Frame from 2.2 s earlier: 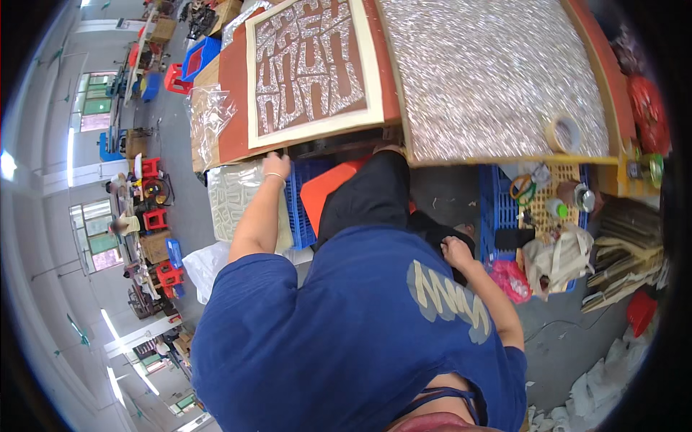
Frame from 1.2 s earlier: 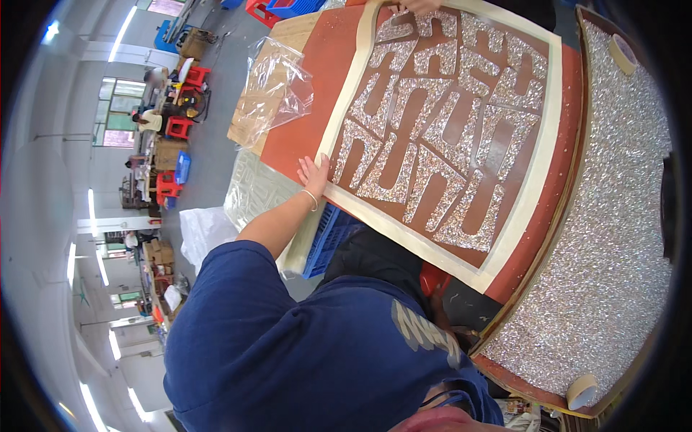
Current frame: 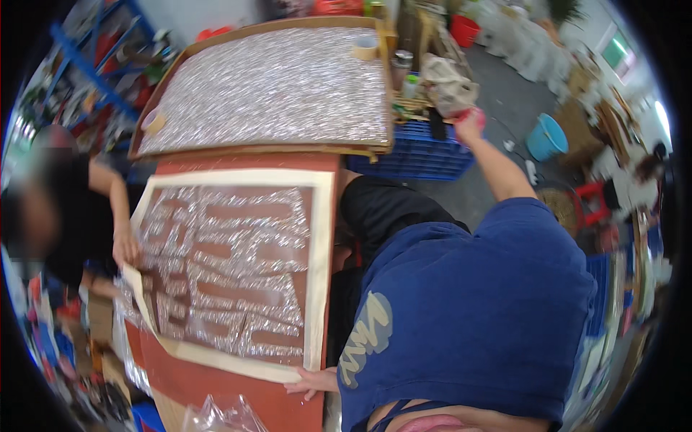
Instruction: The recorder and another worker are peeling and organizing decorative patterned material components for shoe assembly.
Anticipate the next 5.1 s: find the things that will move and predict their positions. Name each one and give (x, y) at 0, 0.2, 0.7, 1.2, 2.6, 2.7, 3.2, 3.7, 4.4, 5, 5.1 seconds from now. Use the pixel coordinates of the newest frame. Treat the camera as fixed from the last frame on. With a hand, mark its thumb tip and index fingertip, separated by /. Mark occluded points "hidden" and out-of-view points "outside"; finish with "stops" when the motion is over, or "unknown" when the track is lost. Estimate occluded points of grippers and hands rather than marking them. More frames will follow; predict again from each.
left hand: (298, 363)/(282, 375) (299, 353)/(288, 368) (305, 347)/(293, 358) (226, 300)/(205, 319) (288, 365)/(292, 358) (286, 372)/(293, 354) (284, 341)/(286, 342) (294, 357)/(294, 359) (273, 342)/(281, 336) (294, 351)/(300, 354) (300, 354)/(305, 357)
right hand: (459, 110)/(463, 100) (463, 86)/(457, 84) (228, 215)/(210, 197) (238, 207)/(222, 192) (274, 290)/(255, 283) (321, 353)/(291, 345) (280, 332)/(287, 331) (286, 338)/(290, 332) (274, 323)/(280, 321) (264, 304)/(276, 295) (242, 280)/(252, 274)

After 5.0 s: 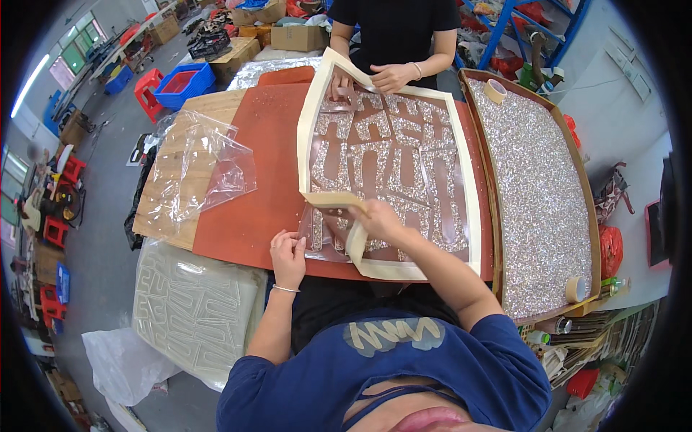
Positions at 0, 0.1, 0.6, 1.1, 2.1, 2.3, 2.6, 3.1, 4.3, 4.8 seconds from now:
brown cut-out stencil with cream taped border: (389, 173) (388, 167) (389, 176) (387, 171) (379, 180) (380, 175) (376, 178) (380, 181) stops
left hand: (301, 238)/(298, 244) (298, 244)/(294, 248) (297, 242)/(291, 233) (317, 191)/(312, 184) (319, 185)/(309, 176) (321, 184)/(311, 175) (320, 175)/(309, 166) (332, 215)/(327, 197) (361, 258)/(355, 234) (362, 257)/(360, 239)
right hand: (352, 208)/(358, 218) (373, 186)/(376, 195) (386, 189)/(387, 192) (385, 188)/(383, 195) (341, 182)/(340, 177) (337, 185)/(340, 181) (341, 142)/(343, 141) (355, 264)/(348, 246) (377, 224)/(381, 224) (382, 271)/(383, 252)

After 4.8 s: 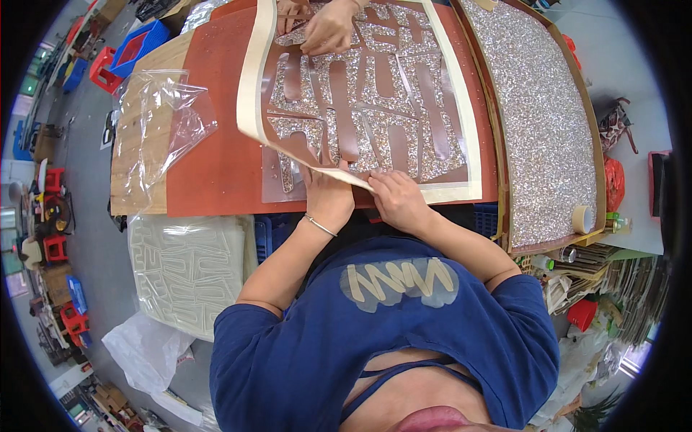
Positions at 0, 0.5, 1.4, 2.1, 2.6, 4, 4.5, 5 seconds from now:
left hand: (348, 183)/(343, 162) (359, 196)/(366, 178) (373, 201)/(376, 184) (319, 123)/(320, 118) (341, 95)/(353, 96) (355, 98)/(354, 88) (345, 103)/(354, 99) (354, 145)/(362, 146)
right hand: (373, 196)/(372, 175) (391, 186)/(394, 179) (435, 162)/(431, 159) (426, 192)/(423, 186) (391, 108)/(391, 108) (332, 91)/(335, 85) (369, 46)/(374, 47) (437, 177)/(442, 172)

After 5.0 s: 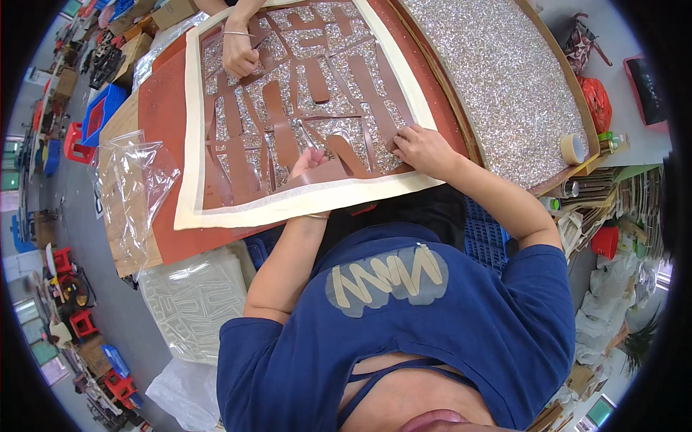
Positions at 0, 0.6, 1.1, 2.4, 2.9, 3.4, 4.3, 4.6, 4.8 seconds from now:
brown cut-out stencil with cream taped border: (301, 106) (299, 110) (300, 107) (288, 61) hidden hidden (279, 5) (293, 38) (292, 78)
left hand: (302, 150)/(312, 148) (388, 154)/(380, 150) (394, 164)/(391, 143) (422, 141)/(412, 128) (420, 142)/(411, 126) (413, 109)/(409, 98) (403, 100)/(370, 67) (351, 88)/(342, 91) (305, 95)/(298, 95)
right hand: (397, 155)/(402, 147) (399, 155)/(402, 150) (415, 187)/(415, 143) outside unknown

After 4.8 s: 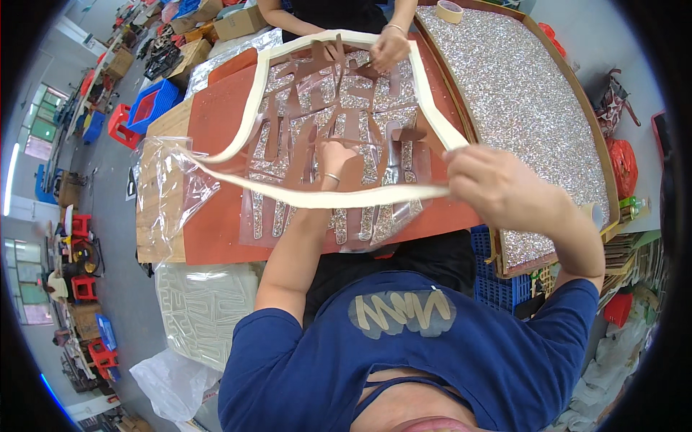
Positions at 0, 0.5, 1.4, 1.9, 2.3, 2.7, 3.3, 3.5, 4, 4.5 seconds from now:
brown cut-out stencil with cream taped border: (335, 124) (340, 143) (341, 146) (342, 155) (347, 155) (335, 104) (348, 107) (341, 145) (339, 146) (345, 115)
clear plastic sheet with rhinestone patterns: (333, 151) (335, 153) (338, 136) (346, 141) stops
left hand: (346, 138)/(340, 138) (355, 125)/(355, 135) (368, 118)/(370, 125) (386, 146)/(383, 123) (406, 186)/(402, 159) (419, 148)/(398, 118) (417, 148)/(395, 114) (410, 154)/(387, 120) (399, 148)/(375, 116) (397, 146)/(371, 114)
right hand: (468, 188)/(466, 183) (440, 232)/(449, 221) (386, 95)/(387, 94) (418, 120)/(436, 106) (460, 193)/(455, 196) (433, 18)/(426, 30) (460, 88)/(484, 109) (447, 88)/(462, 95) (390, 109)/(393, 104) (423, 130)/(434, 135)

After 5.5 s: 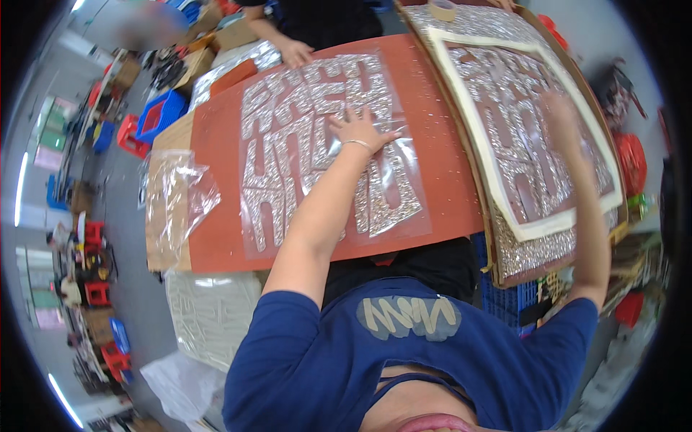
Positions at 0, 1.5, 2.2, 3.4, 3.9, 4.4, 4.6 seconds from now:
brown cut-out stencil with cream taped border: (524, 130) (506, 121) (518, 149) (383, 159) stops
left hand: (402, 137)/(370, 106) (241, 242)/(239, 234) (353, 266)/(355, 255) (302, 261)/(296, 256) (296, 259)/(290, 250) stops
right hand: (554, 122)/(553, 110) (520, 229)/(521, 223) (519, 243)/(519, 239) (314, 247)/(307, 239) (306, 251)/(296, 242) (308, 262)/(303, 251) (362, 218)/(348, 206)

